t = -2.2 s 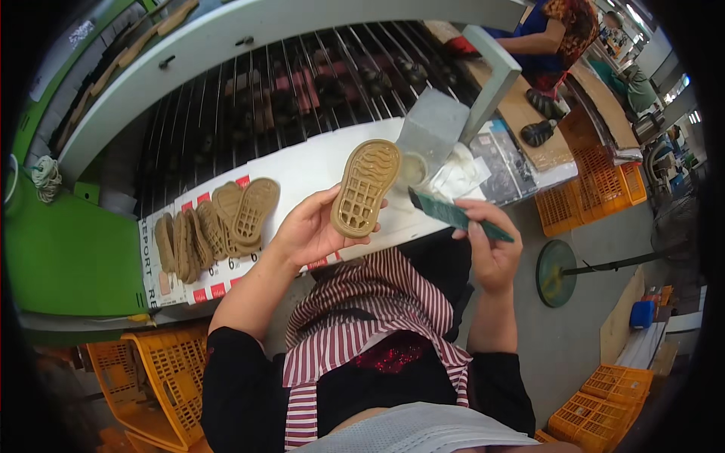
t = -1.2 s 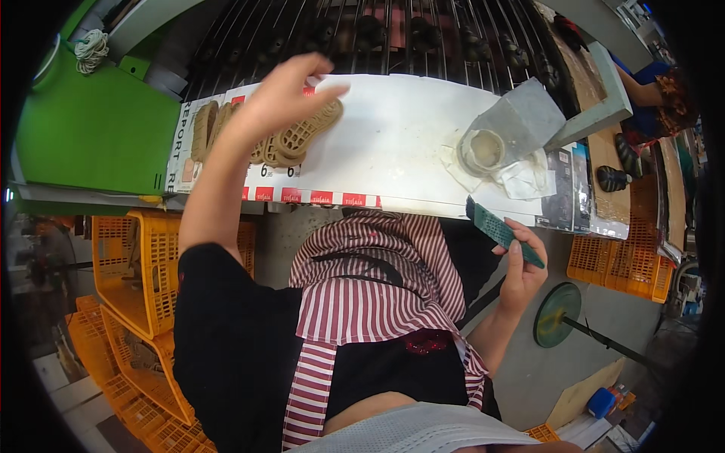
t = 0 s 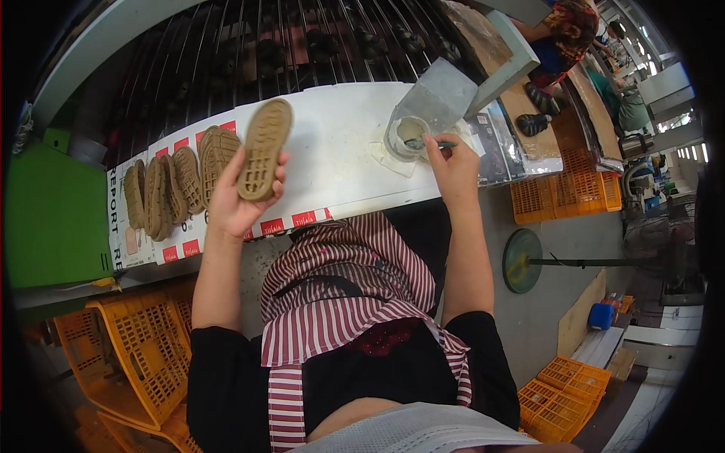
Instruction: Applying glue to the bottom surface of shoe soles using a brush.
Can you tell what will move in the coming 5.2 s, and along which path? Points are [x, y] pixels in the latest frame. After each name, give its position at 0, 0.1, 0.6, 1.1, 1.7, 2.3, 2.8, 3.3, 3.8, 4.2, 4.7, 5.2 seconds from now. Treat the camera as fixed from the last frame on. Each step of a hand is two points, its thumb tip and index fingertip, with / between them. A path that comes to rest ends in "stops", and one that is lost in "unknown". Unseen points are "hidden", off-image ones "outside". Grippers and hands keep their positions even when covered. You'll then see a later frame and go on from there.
green glue brush: [431, 144] [436, 145] [441, 162] [408, 179] [363, 201] [369, 204] [391, 206] [408, 209] [394, 216] [433, 166] [404, 197] [474, 192]
tan rubber shoe sole: [264, 149] [284, 150] [308, 149] [330, 176] [336, 181] [351, 195] [365, 219] [345, 187] [369, 214] [361, 197] [363, 179] [430, 77]
left hand: [239, 151]/[274, 141] [258, 150]/[293, 140] [324, 173]/[326, 137] [367, 184]/[322, 132] [372, 192]/[322, 142] [385, 214]/[383, 172] [368, 262]/[387, 218] [340, 207]/[364, 173] [345, 192]/[384, 203] [328, 181]/[373, 192] [330, 175]/[365, 175] [374, 71]/[419, 79]
right hand: [426, 140]/[436, 143] [431, 138]/[440, 143] [444, 158]/[447, 161] [409, 190]/[419, 177] [361, 211]/[371, 198] [374, 215]/[377, 192] [407, 193]/[394, 188] [428, 197]/[418, 190] [410, 203]/[396, 200] [446, 163]/[437, 155] [412, 207]/[409, 194] [484, 198]/[484, 188]

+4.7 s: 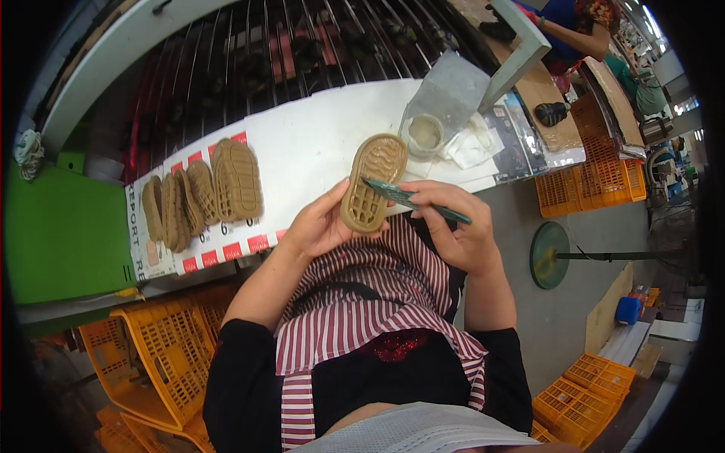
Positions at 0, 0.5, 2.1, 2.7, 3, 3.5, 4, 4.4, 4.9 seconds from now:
green glue brush: [415, 200] [491, 190] [468, 153] [443, 140] [450, 147] [458, 167] [416, 192] [382, 213] [372, 222]
tan rubber shoe sole: [374, 182] [420, 74] hidden hidden hidden hidden hidden hidden hidden
tan rubber shoe sole: [239, 180] [239, 180] [277, 174] [278, 166] [245, 157] [322, 166] [347, 194] [353, 193] [358, 198]
tan rubber shoe sole: [222, 186] hidden [271, 193] [264, 160] [266, 175] stops
left hand: [340, 180]/[377, 178] [371, 70]/[420, 74] [274, 177]/[259, 150] [290, 187]/[255, 150] [230, 158]/[270, 143] [346, 182]/[332, 135] [386, 198]/[356, 150] [387, 195]/[363, 158] [394, 209]/[370, 162]
right hand: [424, 210]/[419, 197] [503, 196]/[502, 185] [476, 154]/[476, 142] [438, 134]/[449, 135] [451, 142]/[458, 147] [465, 165]/[465, 163] [415, 203]/[428, 188] [380, 222]/[391, 208] [373, 235]/[376, 215]

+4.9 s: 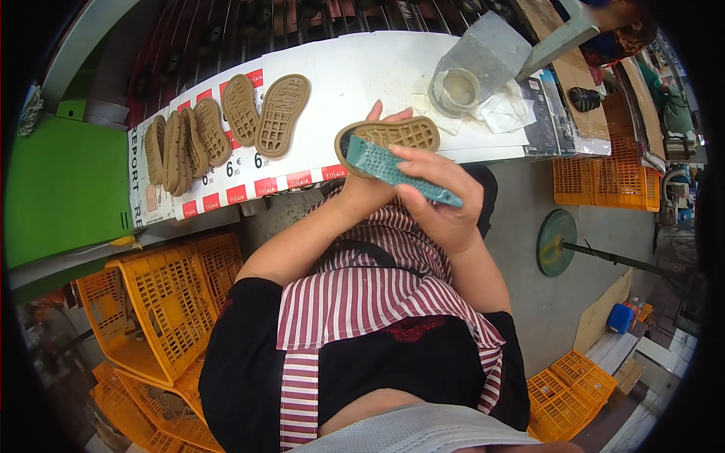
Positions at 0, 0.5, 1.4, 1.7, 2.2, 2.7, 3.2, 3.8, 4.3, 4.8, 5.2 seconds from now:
green glue brush: [400, 171] [430, 165] [447, 186] [436, 184] [480, 127] [428, 152] [475, 127] [462, 134] [460, 138] [466, 131] [480, 122]
tan rubber shoe sole: [385, 143] [402, 174] [406, 162] [415, 193] [397, 155] [392, 133] [355, 107] [435, 1] hidden hidden hidden
left hand: [421, 161]/[399, 108] [417, 223]/[430, 172] [372, 148]/[411, 143] [392, 155]/[429, 180] [365, 138]/[410, 149] [355, 123]/[397, 127] [330, 111]/[360, 106] outside/[441, 9] unknown
right hand: [399, 185]/[405, 163] [447, 156]/[435, 145] [473, 170]/[455, 161] [451, 174]/[433, 170] [499, 122]/[489, 113] [434, 165]/[430, 148] [501, 124]/[495, 110] [483, 127]/[478, 120] [481, 130]/[476, 123] [486, 125]/[480, 116] [503, 124]/[499, 114]

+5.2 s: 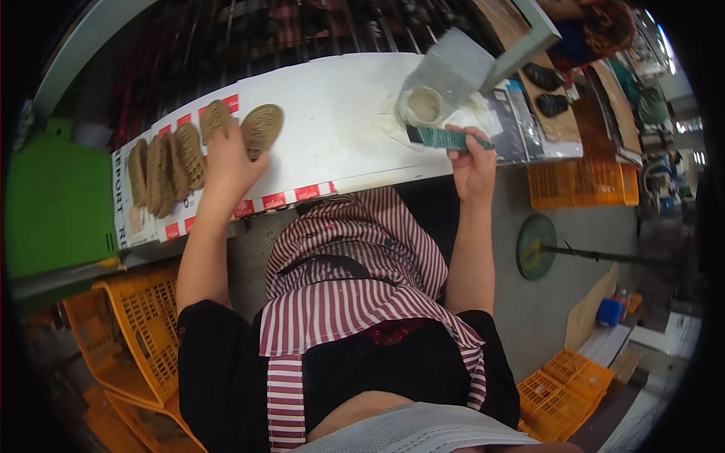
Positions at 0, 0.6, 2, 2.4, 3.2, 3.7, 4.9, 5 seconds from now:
green glue brush: [449, 138] [443, 115] [407, 153] [361, 175] [390, 169] [417, 179] [435, 134] [427, 139]
tan rubber shoe sole: [259, 133] [287, 149] [336, 149] [345, 150] [366, 185] [348, 160] [357, 170] [360, 168]
left hand: [260, 154]/[235, 121] [282, 148]/[301, 131] [376, 159]/[320, 107] [378, 166]/[332, 117] [377, 228]/[391, 163] [345, 188]/[369, 145] [326, 153]/[369, 164] [330, 154]/[372, 163]
right hand: [471, 138]/[467, 129] [437, 113]/[446, 113] [401, 164]/[416, 148] [358, 185]/[370, 167] [404, 158]/[393, 152] [434, 166]/[423, 158] [445, 132]/[438, 122] [433, 142]/[428, 129]

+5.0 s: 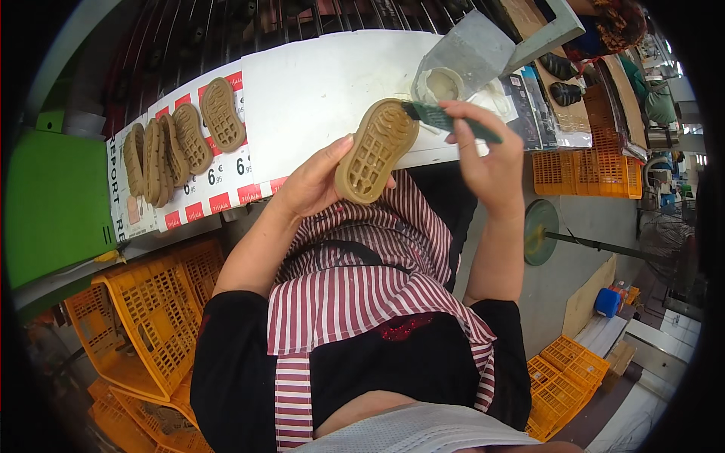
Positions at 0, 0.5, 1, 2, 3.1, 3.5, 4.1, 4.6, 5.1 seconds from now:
green glue brush: [451, 121] [473, 115] [470, 130] [443, 119] [441, 120] [438, 120] [439, 119] [439, 121] [443, 126]
tan rubber shoe sole: [377, 151] [334, 110] [335, 128] [314, 113] stops
left hand: [344, 135]/[388, 145] [298, 111]/[341, 106] [302, 128]/[344, 128] [282, 115]/[318, 112] [284, 111]/[320, 111] [282, 112]/[316, 109] [281, 110]/[315, 104] [282, 111]/[315, 106] [282, 113]/[317, 110]
right hand: [457, 125]/[452, 111] [499, 116]/[491, 101] [484, 126]/[482, 117] [463, 116]/[457, 109] [460, 117]/[453, 109] [456, 117]/[450, 108] [456, 115]/[448, 109] [457, 118]/[450, 109] [460, 121]/[453, 113]

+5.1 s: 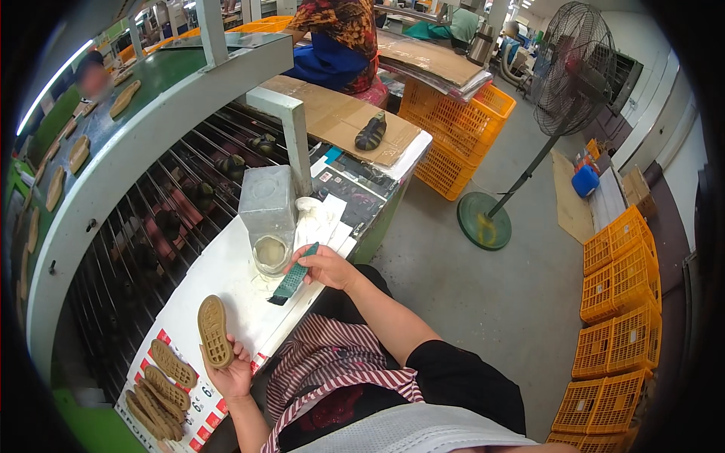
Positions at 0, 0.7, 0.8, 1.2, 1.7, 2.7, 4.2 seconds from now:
tan rubber shoe sole: [215, 332] [216, 331] [215, 332] [215, 331] [216, 330] [220, 327] [126, 97]
left hand: [202, 345]/[218, 330] [203, 346]/[219, 330] [202, 345]/[219, 331] [202, 345]/[218, 330] [202, 345]/[218, 329] [207, 342]/[223, 325] [238, 241]/[245, 207]

